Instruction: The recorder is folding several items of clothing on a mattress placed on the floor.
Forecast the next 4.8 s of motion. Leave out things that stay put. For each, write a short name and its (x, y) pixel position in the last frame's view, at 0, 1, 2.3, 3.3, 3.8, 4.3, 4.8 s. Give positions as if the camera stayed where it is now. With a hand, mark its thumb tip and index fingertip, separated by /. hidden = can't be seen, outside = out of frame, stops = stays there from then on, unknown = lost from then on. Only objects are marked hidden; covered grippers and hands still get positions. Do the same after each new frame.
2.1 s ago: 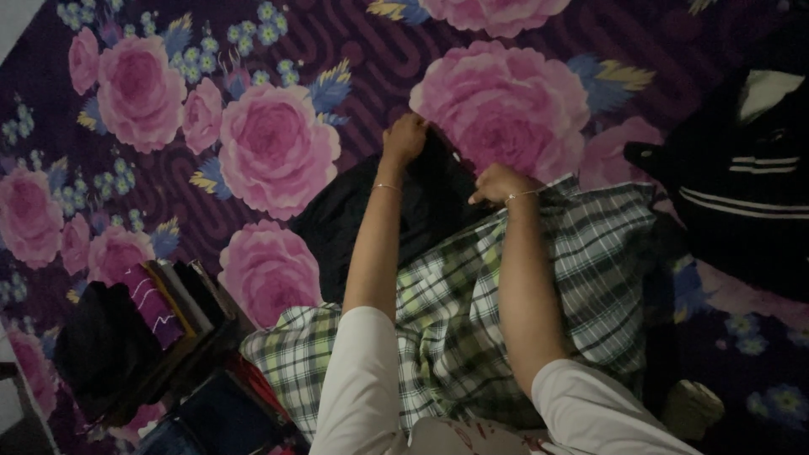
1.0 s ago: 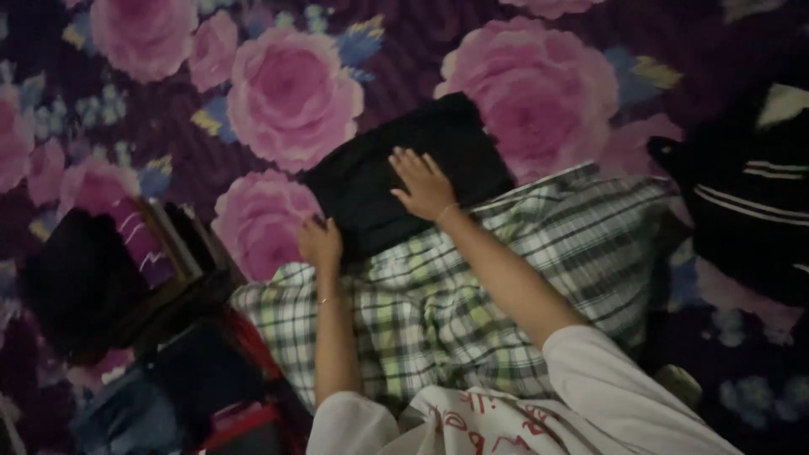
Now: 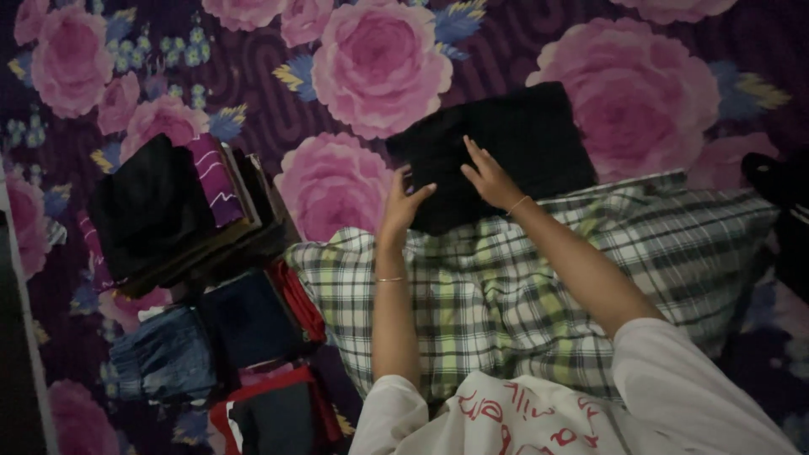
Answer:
black garment: (490, 154) (504, 157) (498, 150) (493, 148) (496, 149) (493, 142) (480, 140)
left hand: (433, 186)/(414, 165) (492, 198)/(482, 174) (485, 204)/(476, 176) (453, 150)/(432, 159) (462, 156)/(453, 157) (468, 158)/(455, 141) (422, 174)/(408, 171)
right hand: (461, 168)/(464, 137) (536, 117)/(522, 111) (540, 101)/(549, 81) (513, 144)/(533, 129) (518, 150)/(534, 133) (511, 147)/(520, 119) (499, 136)/(512, 124)

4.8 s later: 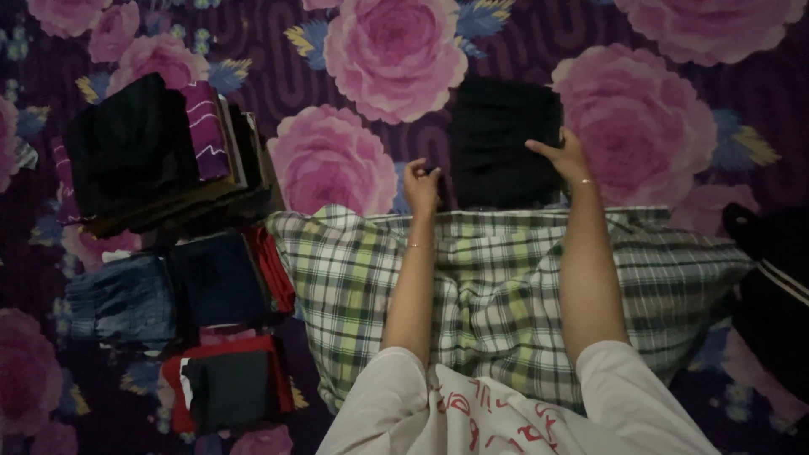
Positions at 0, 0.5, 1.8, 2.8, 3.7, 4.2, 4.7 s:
left hand: (441, 165)/(427, 159) (442, 168)/(431, 163) (453, 174)/(442, 157) (504, 177)/(496, 140) (285, 301)/(290, 291) (284, 302)/(298, 294) (146, 345)/(132, 365)
right hand: (527, 143)/(541, 133) (531, 141)/(546, 125) (538, 125)/(572, 119) (513, 136)/(528, 103) (338, 178)/(339, 165) (245, 244)/(270, 214) (206, 265)/(224, 224)

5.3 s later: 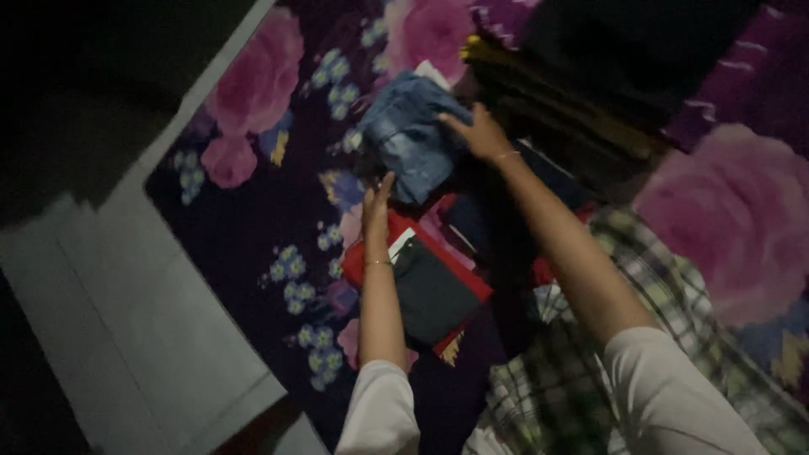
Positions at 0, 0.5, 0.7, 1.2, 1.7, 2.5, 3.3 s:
folded clothes stack topped with blue denim shorts: (415, 134) (429, 148) (435, 162) (519, 208) outside outside outside
left hand: (386, 178)/(386, 177) (412, 191)/(407, 180) (419, 201)/(413, 195) (455, 246)/(444, 224) (720, 374)/(720, 309) outside outside/(808, 285)
right hand: (441, 119)/(463, 110) (461, 134)/(464, 139) (464, 146)/(461, 152) (575, 214)/(576, 178) outside outside/(747, 383) outside

